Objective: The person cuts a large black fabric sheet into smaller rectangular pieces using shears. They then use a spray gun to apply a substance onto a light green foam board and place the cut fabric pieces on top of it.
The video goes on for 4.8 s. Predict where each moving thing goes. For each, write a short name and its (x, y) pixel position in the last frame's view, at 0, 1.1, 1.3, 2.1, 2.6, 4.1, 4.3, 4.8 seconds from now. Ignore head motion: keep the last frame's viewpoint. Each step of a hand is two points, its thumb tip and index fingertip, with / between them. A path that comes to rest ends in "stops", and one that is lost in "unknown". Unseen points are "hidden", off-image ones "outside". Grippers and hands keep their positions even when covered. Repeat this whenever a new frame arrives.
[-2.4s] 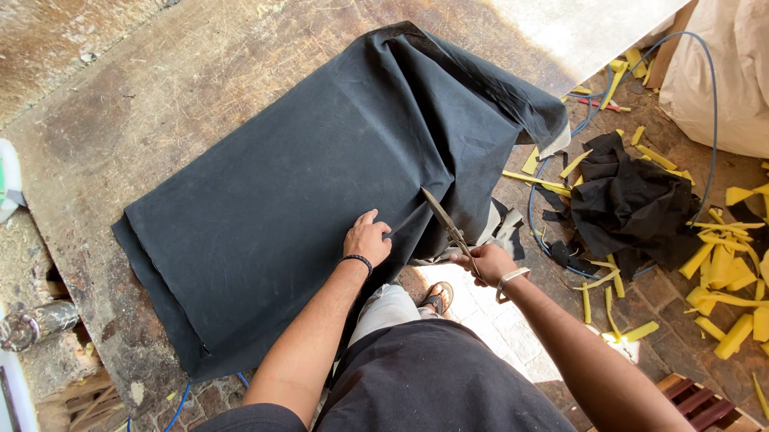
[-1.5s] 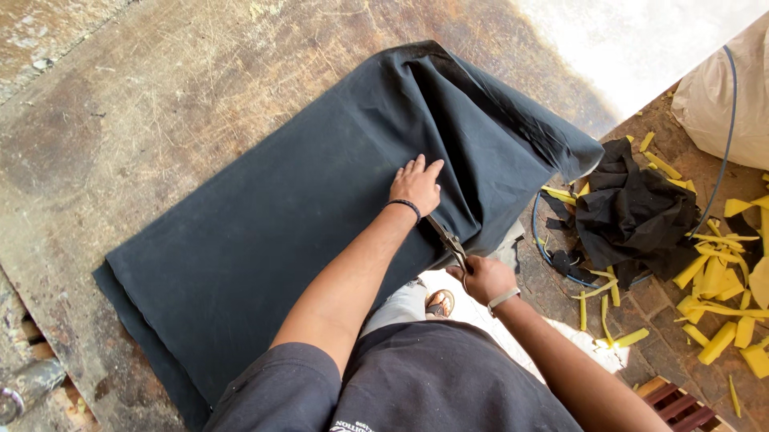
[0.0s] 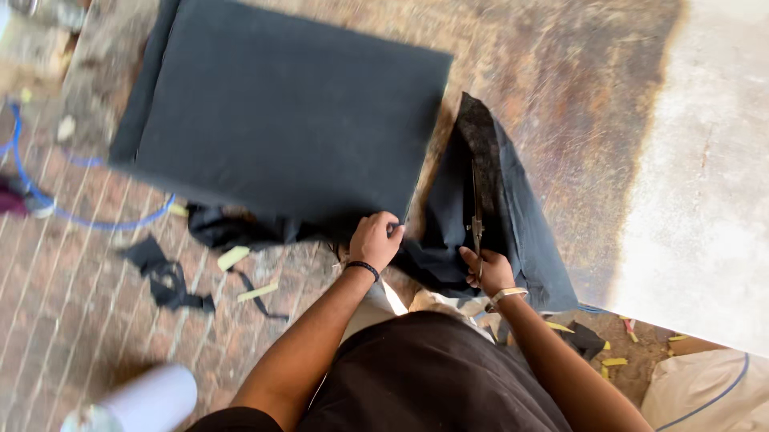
large metal shears: (477, 226) (501, 267) (483, 266) (359, 229) (224, 216) (270, 222) (234, 215) (191, 214)
large black fabric sheet with grey backing: (487, 216) (509, 226) (510, 228) (508, 204) (415, 259) (335, 263) (275, 234) (263, 237)
black fabric offcut strip: (142, 84) (142, 84) (142, 84) (142, 84) (142, 84) (142, 84) (98, 99) (94, 110)
left hand: (401, 227)/(393, 222) (443, 264)/(438, 265) (444, 265)/(440, 266) (448, 272)/(443, 270) (453, 301)/(454, 297) (201, 201)/(191, 200) (187, 177)/(169, 170) (179, 196)/(178, 194)
right hand: (462, 250)/(470, 268) (528, 294)/(548, 298) (509, 294)/(529, 295) (373, 244)/(396, 245) (238, 231)/(264, 228) (285, 256)/(311, 240) (245, 243)/(271, 228) (197, 241)/(225, 229)

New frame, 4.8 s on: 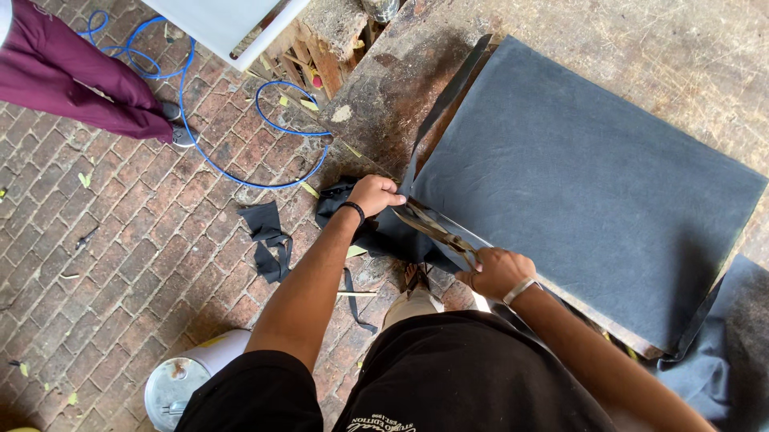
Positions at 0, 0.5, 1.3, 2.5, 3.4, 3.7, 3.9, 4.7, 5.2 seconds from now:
large metal shears: (447, 239) (449, 278) hidden (707, 401) (758, 405) (706, 352) (692, 338) (710, 350) (658, 403)
black fabric-covered rectangular panel: (589, 192) (589, 192) (589, 192) (587, 164) (579, 109) (569, 122) (581, 127) (540, 173) (555, 215)
large black fabric sheet with grey backing: (481, 282) (642, 380) (708, 397) (745, 405) stops
black fabric offcut strip: (445, 106) (451, 147) outside hidden hidden hidden hidden hidden hidden
left hand: (402, 200)/(393, 195) (441, 221)/(432, 211) (636, 424)/(638, 409) (645, 289)/(631, 230) (598, 158)/(600, 136) (656, 257)/(660, 192) (599, 272)/(626, 220) (640, 315)/(647, 280) (586, 342)/(575, 328)
right hand: (454, 274)/(478, 270) (454, 314)/(476, 318) outside (667, 422)/outside (710, 393)/(681, 403) (679, 377)/(658, 389) (677, 365)/(660, 381) (705, 382)/(699, 399) outside

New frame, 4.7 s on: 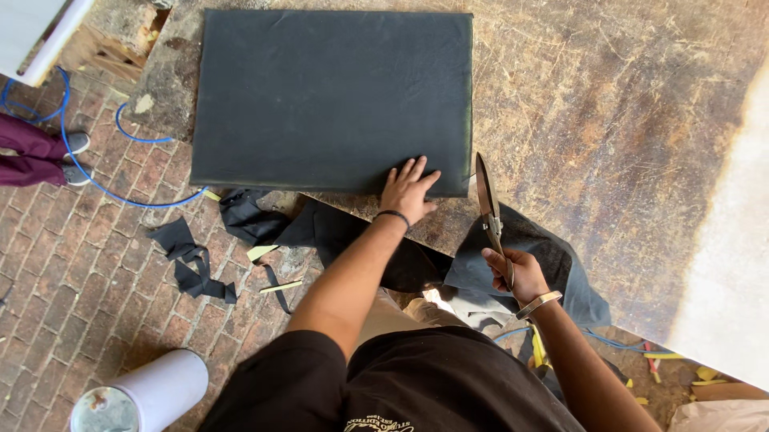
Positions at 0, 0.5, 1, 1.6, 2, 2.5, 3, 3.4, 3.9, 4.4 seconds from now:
large metal shears: (491, 222) (493, 291) (471, 283) (445, 269) (454, 265) (450, 256) (417, 232) (341, 207) (224, 210) (265, 209)
black fabric-covered rectangular panel: (334, 102) (365, 139) (380, 127) stops
left hand: (436, 207)/(438, 174) (395, 244)/(387, 234) (427, 258)/(429, 261) (452, 295)/(447, 286) (409, 241)/(410, 244) (410, 237)/(413, 239) (421, 242)/(422, 244) (434, 275)/(431, 271) (445, 327)/(447, 322) (301, 226)/(310, 223)
right hand: (487, 251)/(492, 269) (513, 324)/(514, 325) (496, 308)/(499, 310) (476, 288)/(482, 293) (486, 288)/(495, 295) (479, 279)/(488, 285) (449, 250)/(466, 254) (378, 220)/(401, 220) (279, 222)/(302, 213) (326, 229)/(344, 238)

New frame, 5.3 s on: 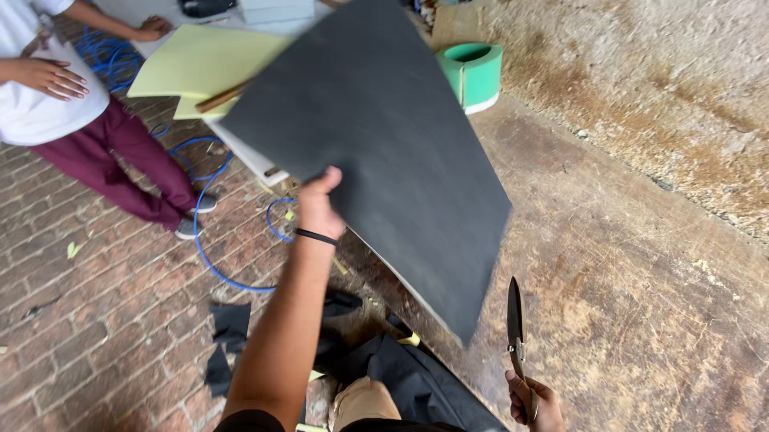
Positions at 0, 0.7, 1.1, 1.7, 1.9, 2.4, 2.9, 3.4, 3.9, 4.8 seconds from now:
large metal shears: (517, 348) (449, 296) (436, 284) (425, 187) (441, 176) stops
black fabric-covered rectangular panel: (379, 156) (259, 55) (259, 55) hidden hidden hidden hidden hidden hidden hidden
left hand: (334, 171)/(337, 160) (383, 167)/(391, 164) (433, 314)/(439, 310) (418, 211)/(419, 196) (469, 284)/(483, 271) outside outside outside outside (463, 380)/(474, 366)
right hand: (513, 370)/(513, 388) (428, 332)/(420, 348) (402, 320)/(403, 330) outside outside outside outside outside outside outside

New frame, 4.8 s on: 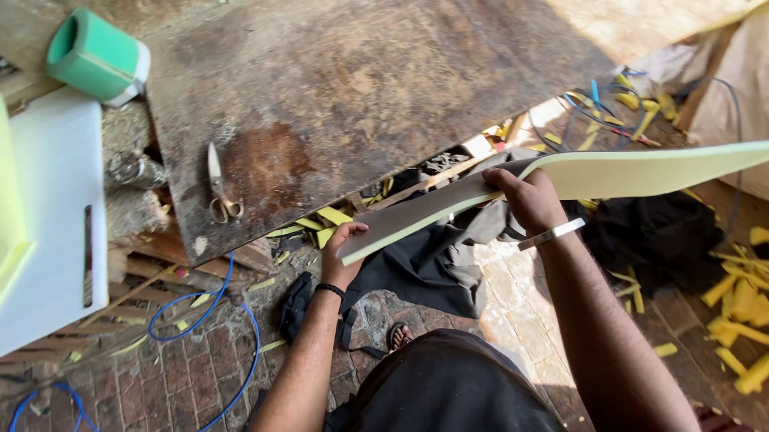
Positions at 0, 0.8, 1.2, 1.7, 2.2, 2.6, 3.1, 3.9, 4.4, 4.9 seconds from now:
light green foam board with dark backing: (541, 180) (356, 138) (355, 144) (354, 143) (358, 135) stops
metal spray gun: (137, 170) (137, 170) (137, 170) (137, 170) (130, 178) (118, 175) (79, 128) (246, 84) (291, 56) (400, 15)
blue air hose: (252, 348) (252, 348) (252, 348) (252, 348) (252, 348) (252, 348) (252, 348) (332, 279) (348, 273) (368, 243)
left hand: (370, 244)/(362, 231) (268, 202)/(269, 209) (292, 223)/(275, 224) (272, 236)/(259, 241) (192, 202)/(143, 208) (179, 192)/(140, 182) (120, 123)/(73, 118) (256, 230)/(251, 234) (278, 218)/(270, 228) (323, 185)/(314, 194)
right hand: (493, 174)/(488, 179) (340, 135)/(343, 129) (368, 178)/(361, 151) (361, 180)/(361, 153) (274, 206)/(278, 193) (251, 220)/(256, 208) (171, 193)/(187, 163) (278, 130)/(282, 130) (313, 104)/(318, 104) (402, 61)/(407, 62)

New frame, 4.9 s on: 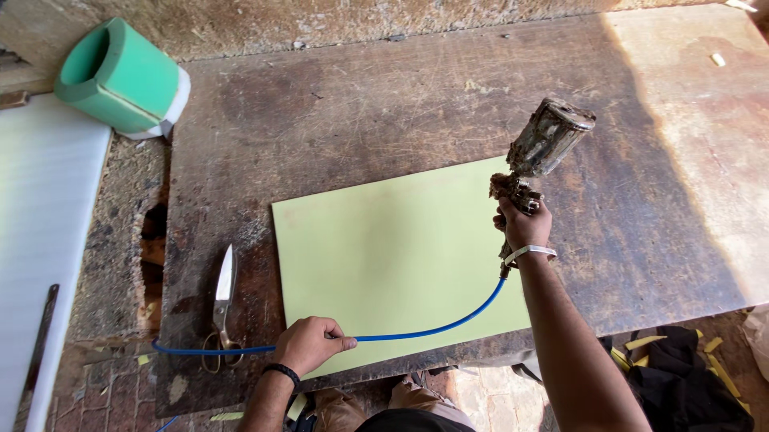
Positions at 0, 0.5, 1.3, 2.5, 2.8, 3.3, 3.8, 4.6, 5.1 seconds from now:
metal spray gun: (535, 166) (598, 219) (464, 361) (421, 286) (454, 302) (526, 285) (616, 277) (454, 266) (520, 341)
blue air hose: (373, 338) (399, 353) outside (282, 427) (330, 417) (366, 399) (406, 386) outside outside
left hand: (355, 346)/(338, 349) (391, 356)/(375, 351) outside/(284, 415) (269, 420)/(262, 394) (316, 412)/(308, 383) (355, 396)/(345, 367) (396, 386)/(384, 361) (320, 427)/(309, 394) outside/(296, 419)
right hand: (503, 198)/(507, 198) (555, 247)/(559, 250) (444, 388)/(447, 383) (403, 330)/(425, 300) (444, 339)/(456, 321) (503, 321)/(514, 311) (569, 311)/(579, 308) (438, 319)/(453, 284) (480, 366)/(496, 353)

